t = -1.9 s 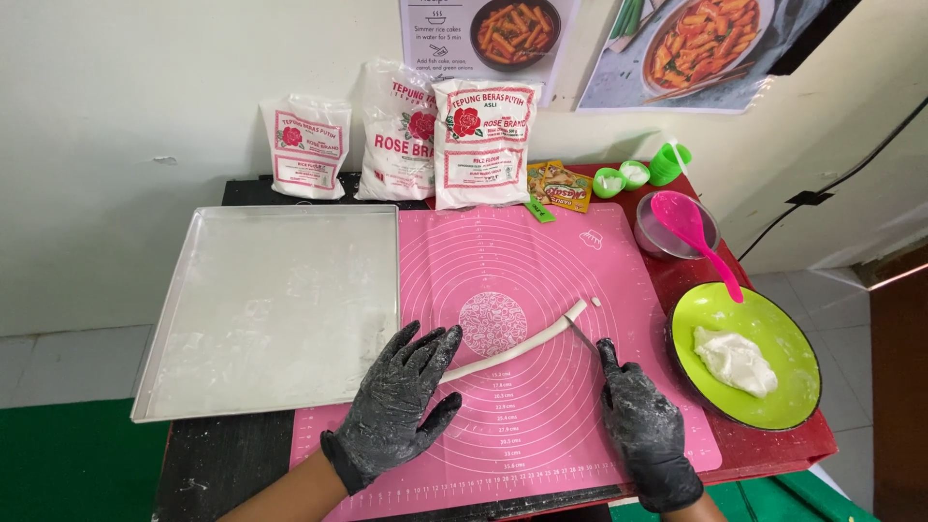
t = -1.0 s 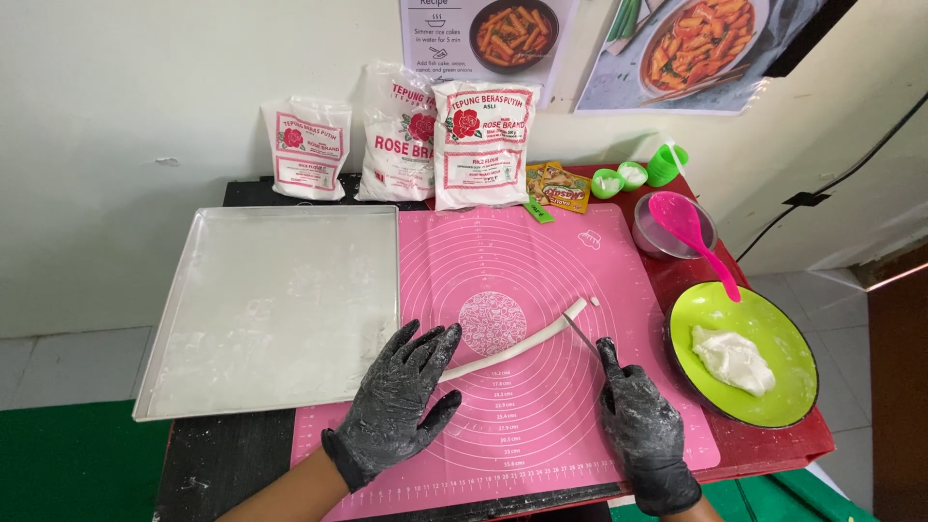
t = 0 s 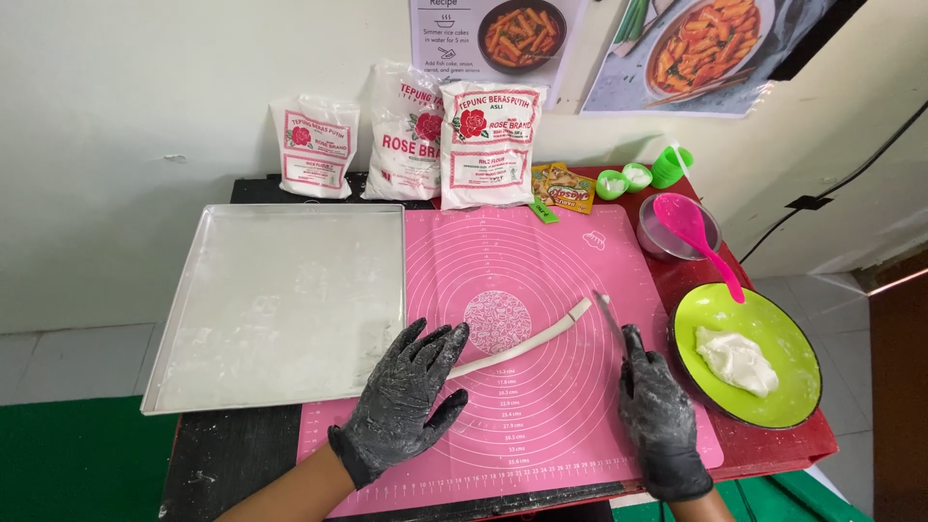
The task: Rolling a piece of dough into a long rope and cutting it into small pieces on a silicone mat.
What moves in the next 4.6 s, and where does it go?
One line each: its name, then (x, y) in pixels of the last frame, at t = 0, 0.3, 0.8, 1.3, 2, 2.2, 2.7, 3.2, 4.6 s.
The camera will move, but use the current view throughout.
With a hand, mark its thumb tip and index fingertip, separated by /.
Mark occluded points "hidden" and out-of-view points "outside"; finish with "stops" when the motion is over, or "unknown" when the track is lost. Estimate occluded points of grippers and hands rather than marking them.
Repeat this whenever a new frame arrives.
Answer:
knife with green handle: (622, 341) (589, 371) (576, 375) (575, 375) (575, 374) (573, 374) (573, 373) (575, 371) (554, 392)
right hand: (629, 367)/(632, 329) (594, 399)/(598, 359) (581, 408)/(588, 365) (583, 406)/(588, 364) (584, 406)/(586, 366) (587, 405)/(583, 366) (584, 404)/(585, 364) (583, 404)/(586, 364) (567, 418)/(567, 378)

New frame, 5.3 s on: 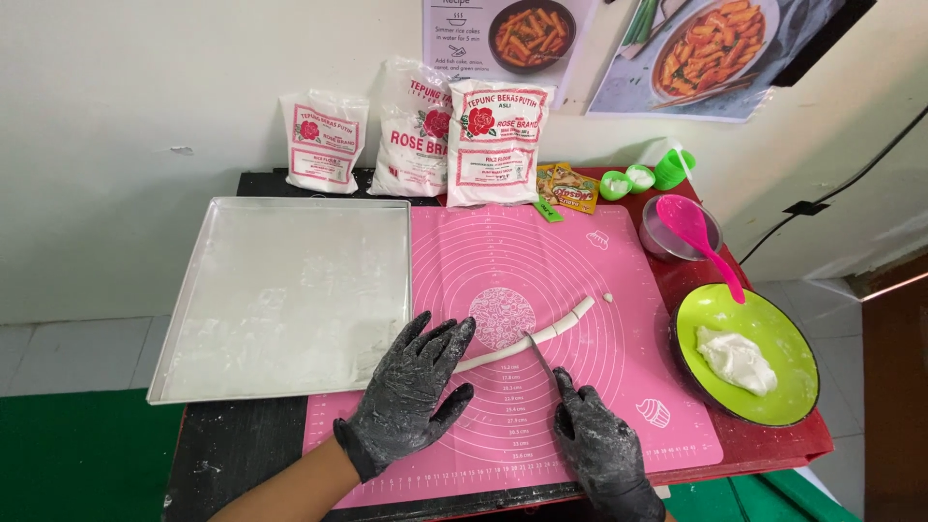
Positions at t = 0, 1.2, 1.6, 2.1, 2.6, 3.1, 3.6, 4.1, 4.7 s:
knife with green handle: (554, 384) (641, 366) (644, 348) (633, 389) stops
short white dough cylinder: (584, 307) (584, 307) (584, 307) (579, 311) (592, 325) (592, 326) (591, 326) (598, 329) (603, 325)
right hand: (565, 404)/(563, 369) (646, 387)/(657, 356) (649, 372)/(663, 338) (614, 327)/(569, 291) (635, 347)/(595, 315) (632, 349)/(578, 311) (634, 349)/(589, 307) (601, 341)/(590, 313) (634, 333)/(641, 310)

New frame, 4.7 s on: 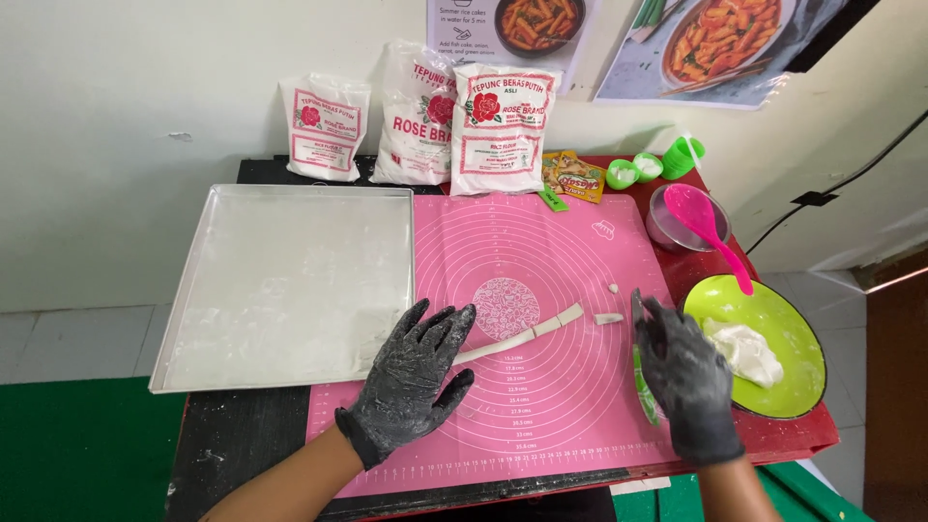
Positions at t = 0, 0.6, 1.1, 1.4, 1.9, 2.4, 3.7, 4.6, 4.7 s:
knife with green handle: (638, 360) (653, 349) (533, 386) (529, 388) (528, 387) (526, 386) (499, 400) stops
left hand: (471, 369)/(473, 313) (469, 366)/(471, 310) (402, 334)/(398, 282) (410, 345)/(404, 276) (407, 345)/(404, 282) stops
right hand: (641, 325)/(648, 302) (643, 382)/(652, 362) (531, 441)/(542, 417) (528, 439)/(540, 409) (528, 438)/(537, 392) (529, 433)/(536, 380) (509, 447)/(515, 392) (509, 447)/(509, 390) (507, 447)/(506, 390)

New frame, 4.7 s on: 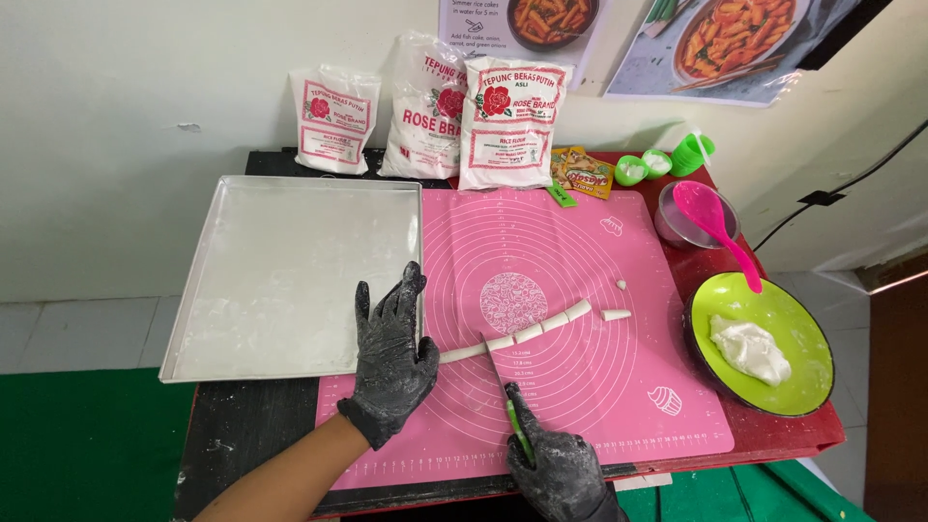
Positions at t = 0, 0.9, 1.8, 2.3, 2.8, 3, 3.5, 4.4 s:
knife with green handle: (505, 393) (496, 396) (476, 404) (473, 407) (477, 403) (480, 398) (651, 355) (671, 356)
right hand: (514, 443)/(513, 387) (508, 451)/(512, 392) (493, 453)/(491, 396) (486, 452)/(485, 393) (492, 448)/(486, 389) (492, 445)/(491, 387) (644, 392)/(666, 347) (647, 348)/(629, 313)

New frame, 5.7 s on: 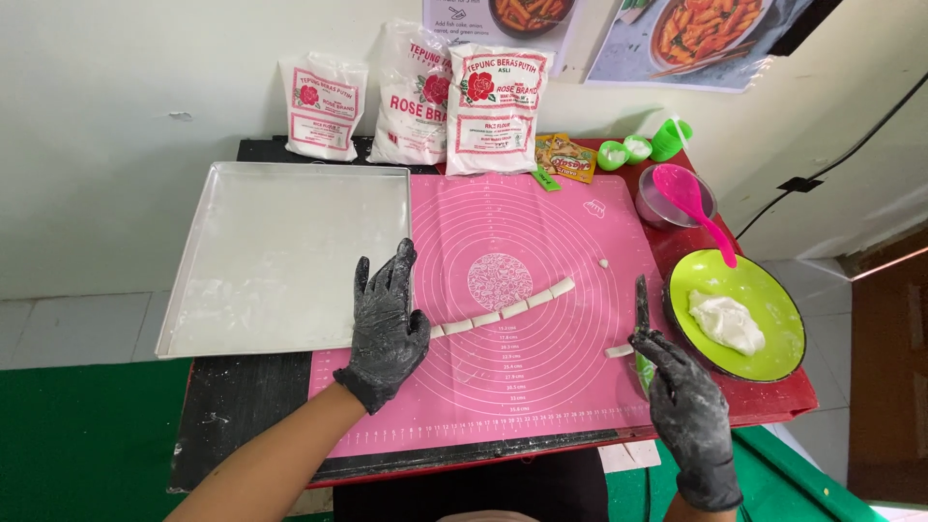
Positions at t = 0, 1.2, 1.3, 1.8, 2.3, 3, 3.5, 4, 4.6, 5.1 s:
short white dough cylinder: (619, 351) hidden hidden (610, 328) (610, 328) (606, 330) (610, 337) (614, 344) (615, 350) (617, 355)
right hand: (659, 371)/(638, 338) (588, 373)/(590, 325) (588, 347)/(584, 305) (642, 357)/(640, 318) (633, 345)/(631, 306) (630, 360)/(608, 315) (571, 332)/(581, 290) (673, 383)/(650, 347) (579, 350)/(585, 305) (635, 403)/(633, 347)

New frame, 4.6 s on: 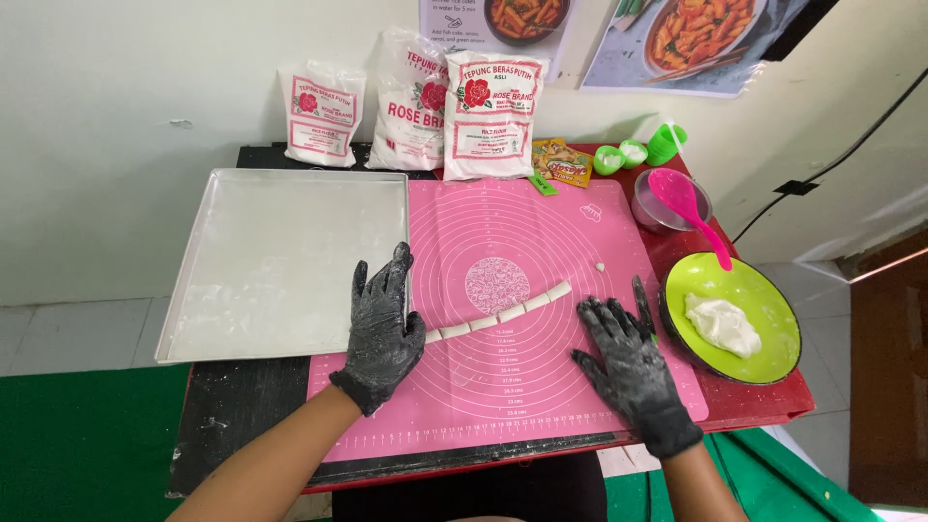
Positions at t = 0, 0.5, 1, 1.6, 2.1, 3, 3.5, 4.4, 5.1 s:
short white dough cylinder: (610, 353) (611, 358) (607, 360) (612, 363) (617, 366) (615, 366) (614, 366) (616, 381) (614, 363)
right hand: (573, 353)/(579, 308) (630, 405)/(627, 350) (610, 405)/(617, 352) (569, 350)/(574, 309) (642, 397)/(649, 356) (606, 374)/(595, 352) (607, 390)/(605, 349) (600, 394)/(605, 360) (604, 393)/(614, 350)

